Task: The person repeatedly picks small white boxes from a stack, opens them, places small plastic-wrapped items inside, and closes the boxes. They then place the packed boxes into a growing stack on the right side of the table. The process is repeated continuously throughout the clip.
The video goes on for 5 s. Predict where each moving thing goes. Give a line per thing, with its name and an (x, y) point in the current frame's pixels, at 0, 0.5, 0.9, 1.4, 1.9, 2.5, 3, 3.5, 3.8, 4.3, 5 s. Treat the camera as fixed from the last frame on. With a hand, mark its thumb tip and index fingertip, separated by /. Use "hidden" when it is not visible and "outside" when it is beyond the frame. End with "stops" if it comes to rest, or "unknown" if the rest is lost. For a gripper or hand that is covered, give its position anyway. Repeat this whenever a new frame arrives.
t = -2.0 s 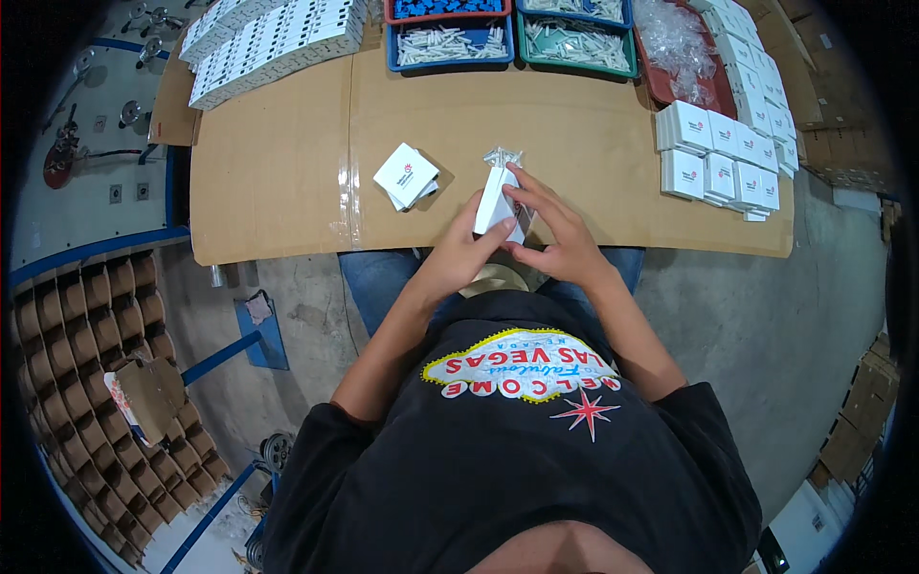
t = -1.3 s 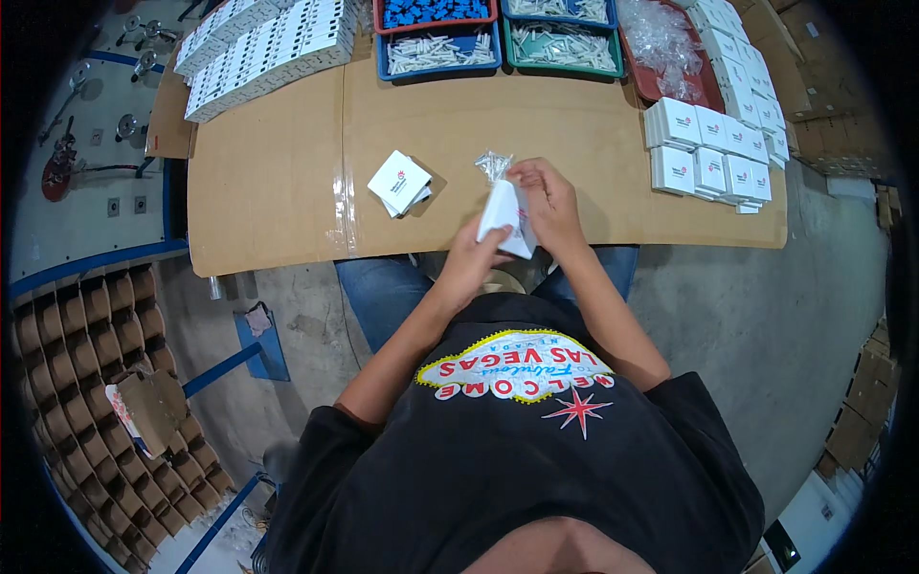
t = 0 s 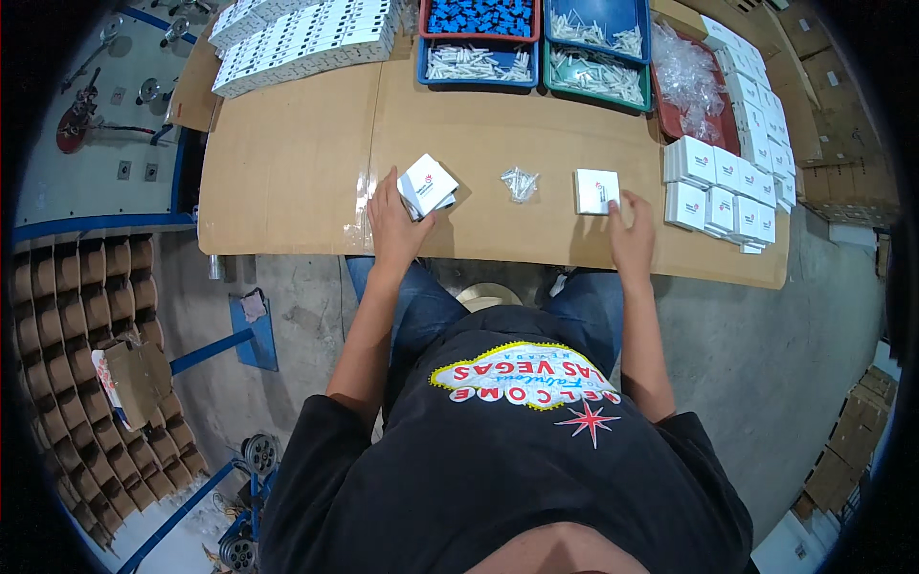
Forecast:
small white box base: (427, 187) (493, 217) (499, 254) (503, 249) (506, 250) (491, 237) (474, 239) (467, 246) (468, 243) (473, 238) (479, 251)
white box lid with logo: (427, 184) (498, 214) (505, 251) (509, 247) (602, 188) (624, 178) stops
small clear bag of white parts: hidden hidden hidden hidden (500, 254) (497, 243) hidden hidden hidden hidden (480, 253)
small blue plastic piece: hidden hidden hidden hidden (526, 229) (514, 219) (496, 218) (489, 225) (492, 223) (498, 219) (510, 239)
left hand: (432, 214)/(393, 168) (504, 263)/(483, 196) (481, 219)/(520, 234) (486, 227)/(521, 228) (499, 240)/(518, 215) (499, 256)/(502, 214) (490, 255)/(484, 218) (484, 259)/(476, 222) (485, 257)/(477, 221) (489, 255)/(482, 218) (499, 270)/(495, 233)
right hand: (614, 203)/(627, 194) (481, 231)/(502, 183) (494, 270)/(507, 211) (506, 260)/(513, 212) (591, 191)/(616, 163) (504, 227)/(503, 223) (490, 229)/(487, 219) (485, 234)/(480, 222) (487, 233)/(483, 221) (492, 230)/(491, 216) (500, 245)/(500, 244)

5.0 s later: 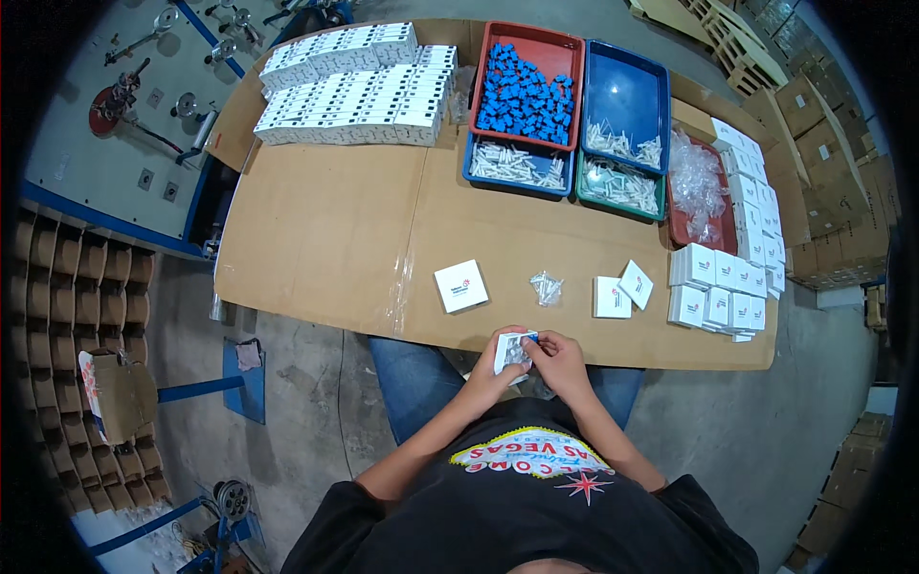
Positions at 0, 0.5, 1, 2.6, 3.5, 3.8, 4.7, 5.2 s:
small white box base: (513, 352) (511, 363) (503, 366) (486, 347) (519, 328) (516, 325) (523, 331) (523, 337)
white box lid with logo: (636, 284) (636, 284) (636, 284) (636, 284) (597, 296) (540, 330) (532, 331) (530, 337)
small clear bag of white parts: (514, 353) (513, 363) hidden (552, 315) (556, 294) stops
left hand: (524, 367)/(522, 334) (526, 376)/(533, 346) (512, 372)/(516, 351) (470, 325)/(491, 323) (493, 301)/(530, 305) (501, 301)/(532, 310) (515, 320)/(532, 321) (524, 345)/(530, 335)
right hand: (524, 344)/(523, 342) (519, 354)/(520, 352) (515, 362)/(514, 357) (552, 327)/(553, 320) (588, 314)/(606, 274) (531, 363)/(537, 315) (525, 368)/(527, 324) (543, 343)/(542, 309)

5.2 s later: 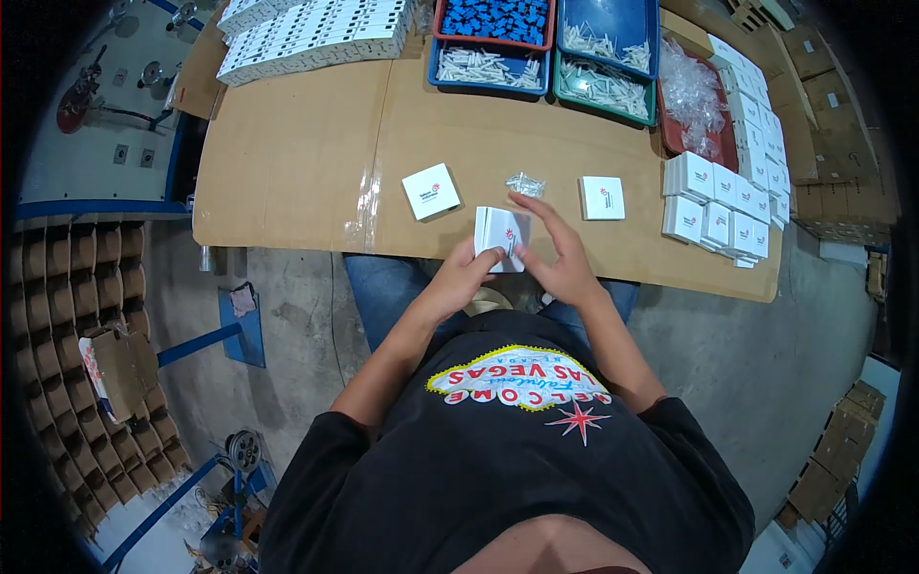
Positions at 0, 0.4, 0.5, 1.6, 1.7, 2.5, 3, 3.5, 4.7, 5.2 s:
small white box base: (495, 240) (507, 244) (508, 249) (515, 258) (514, 258) (516, 255) (504, 221) (504, 229) stops
white box lid with logo: (504, 240) (511, 243) (513, 249) (518, 257) (518, 258) (520, 255) (504, 221) (503, 240) (509, 243) (503, 248)
left hand: (499, 249)/(506, 239) (517, 266)/(526, 256) (520, 272)/(529, 262) (527, 280)/(535, 273) (526, 280)/(536, 273) (520, 270)/(527, 261) (498, 240)/(487, 213) (495, 232)/(493, 212) (503, 248)/(500, 216) (495, 245)/(494, 219)
right hand: (517, 245)/(513, 206) (519, 191)/(514, 204) (521, 196)/(518, 214) (524, 213)/(524, 232) (524, 213)/(524, 232) (528, 213)/(529, 221) (537, 221)/(532, 206) (525, 237)/(520, 212) (531, 249)/(529, 215) (524, 246)/(521, 224)

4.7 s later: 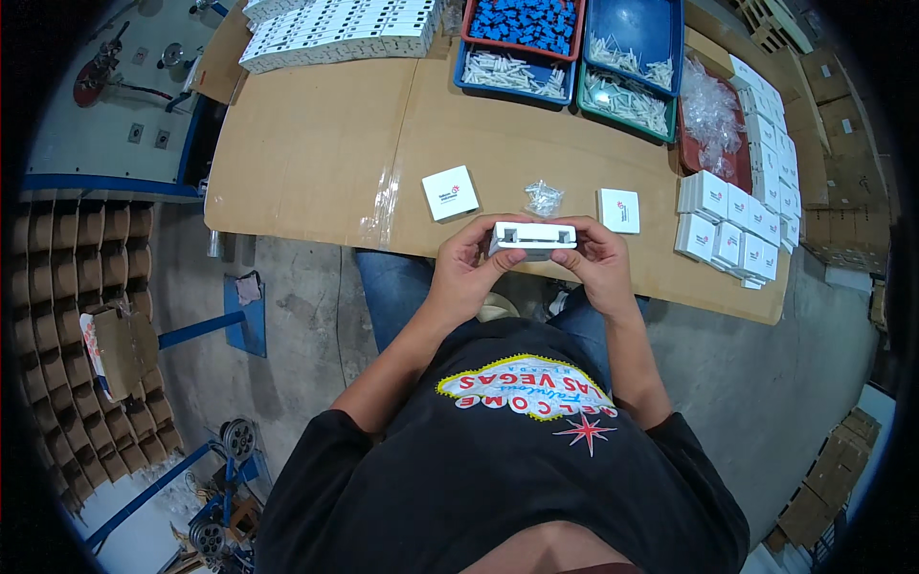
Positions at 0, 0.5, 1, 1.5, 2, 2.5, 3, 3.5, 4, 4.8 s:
small white box base: (533, 240) (527, 243) (532, 263) (566, 228) (628, 212) stops
white box lid with logo: (533, 250) (526, 254) (529, 264) (565, 228) (629, 209) stops
small white box base: (451, 195) (451, 195) (451, 195) (451, 195) (452, 195) (509, 234) (501, 256) (499, 249) (494, 245) (444, 232)
white box lid with logo: (449, 192) (449, 192) (449, 192) (449, 192) (451, 191) (513, 230) (506, 254) (566, 193) (582, 191) (582, 191)
small clear bag of white parts: hidden hidden hidden hidden hidden hidden hidden (494, 245) (495, 244) (444, 228)
small blue plastic piece: hidden hidden hidden hidden hidden hidden hidden (518, 234) (513, 223) (545, 226)
left hand: (523, 255)/(522, 222) (515, 250)/(515, 225) (519, 250)/(523, 237) (508, 238)/(495, 203) (448, 220)/(420, 178) (518, 273)/(501, 202) (488, 225)/(519, 234) (476, 226)/(519, 226) (498, 258)/(502, 212) (452, 234)/(446, 200)
right hand: (550, 257)/(550, 223) (542, 253)/(541, 232) (546, 254)/(540, 247) (590, 233)/(589, 222) (644, 221)/(654, 220) (498, 237)/(514, 203) (491, 272)/(502, 226) (545, 214)/(561, 182) (510, 232)/(518, 224) (547, 233)/(539, 222)

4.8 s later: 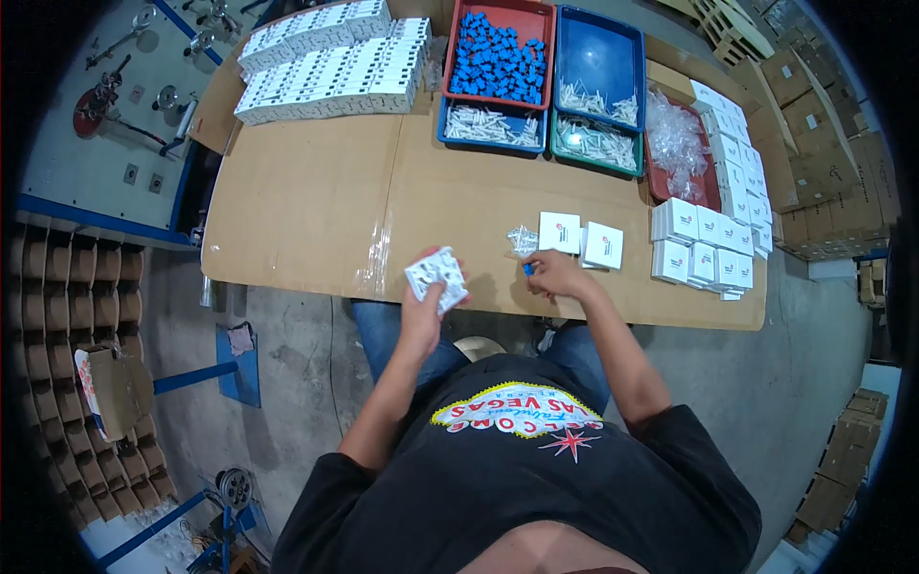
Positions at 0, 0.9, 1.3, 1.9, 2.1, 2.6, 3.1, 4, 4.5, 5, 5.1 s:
small white box base: (437, 280) (448, 284) (456, 287) (472, 274) (476, 277) (486, 282) (498, 279) (504, 293) (503, 280) stops
white box lid with logo: (560, 232) (560, 232) (556, 232) (500, 274) (498, 276) (495, 281) (505, 278) (508, 292) (501, 279) stops
small clear bag of white parts: (437, 276) (497, 269) (484, 252) stops
left hand: (443, 282)/(436, 250) (436, 269)/(446, 257) (430, 268)/(460, 261) (450, 251)/(491, 252) (455, 250)/(494, 254) (461, 258)/(492, 258) (502, 287)/(505, 271) (519, 309)/(524, 294) (495, 286)/(503, 274) (483, 271)/(495, 271) (490, 274)/(499, 276)
right hand: (530, 274)/(523, 265) (505, 272)/(505, 265) (560, 256)/(556, 217) (502, 311)/(499, 259) (499, 314)/(494, 264) (501, 315)/(491, 267) (530, 262)/(529, 237) (520, 241)/(520, 257) (532, 238)/(527, 237) (513, 299)/(518, 292) (514, 310)/(523, 272)

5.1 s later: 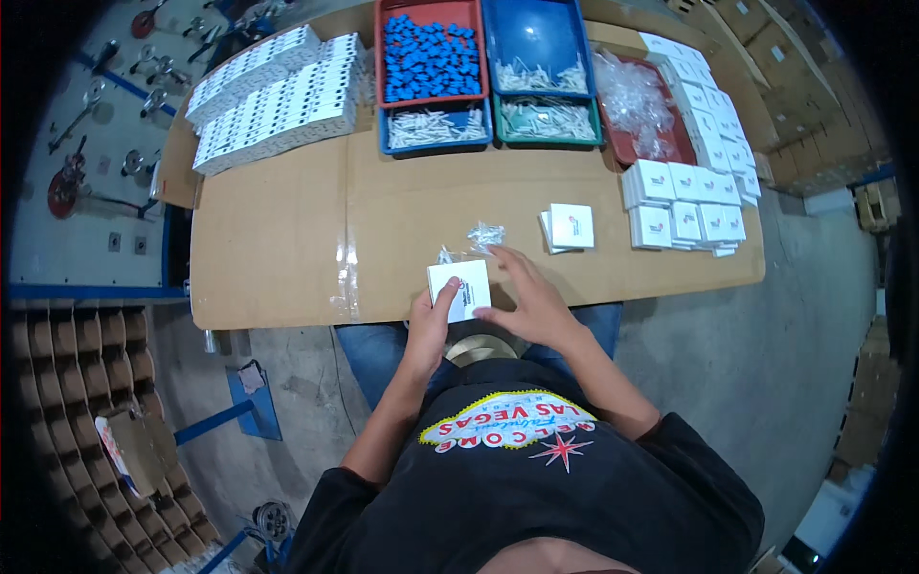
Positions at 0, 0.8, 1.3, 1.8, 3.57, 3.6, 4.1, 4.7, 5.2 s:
small white box: (550, 234) (550, 234) (550, 234) (550, 234) (557, 233) (558, 233) (563, 235) (653, 233) (653, 224)
small white box base: (572, 227) (572, 227) (572, 227) (565, 229) (560, 228) (561, 228) (565, 231) (657, 230) (657, 219)
white box lid with logo: (572, 225) (572, 225) (572, 225) (567, 226) (562, 225) (563, 225) (567, 229) (660, 229) (657, 217)
small white box base: (459, 291) (685, 226) stops
white box lid with logo: (459, 290) (685, 224) stops
left hand: (451, 281)/(463, 281) (460, 281)/(463, 268) (445, 279)/(444, 269) (438, 290)/(432, 274) (423, 283)/(425, 277) (424, 283)/(426, 278) (425, 283)/(427, 277) (426, 283)/(427, 278) (442, 286)/(425, 269)
right hand: (480, 314)/(484, 273) (673, 231)/(694, 225) (658, 225)/(674, 214) (557, 251)/(568, 207) (554, 250)/(576, 228) (552, 251)/(576, 229) (561, 259)/(583, 234) (643, 244)/(668, 239) (565, 252)/(566, 241)

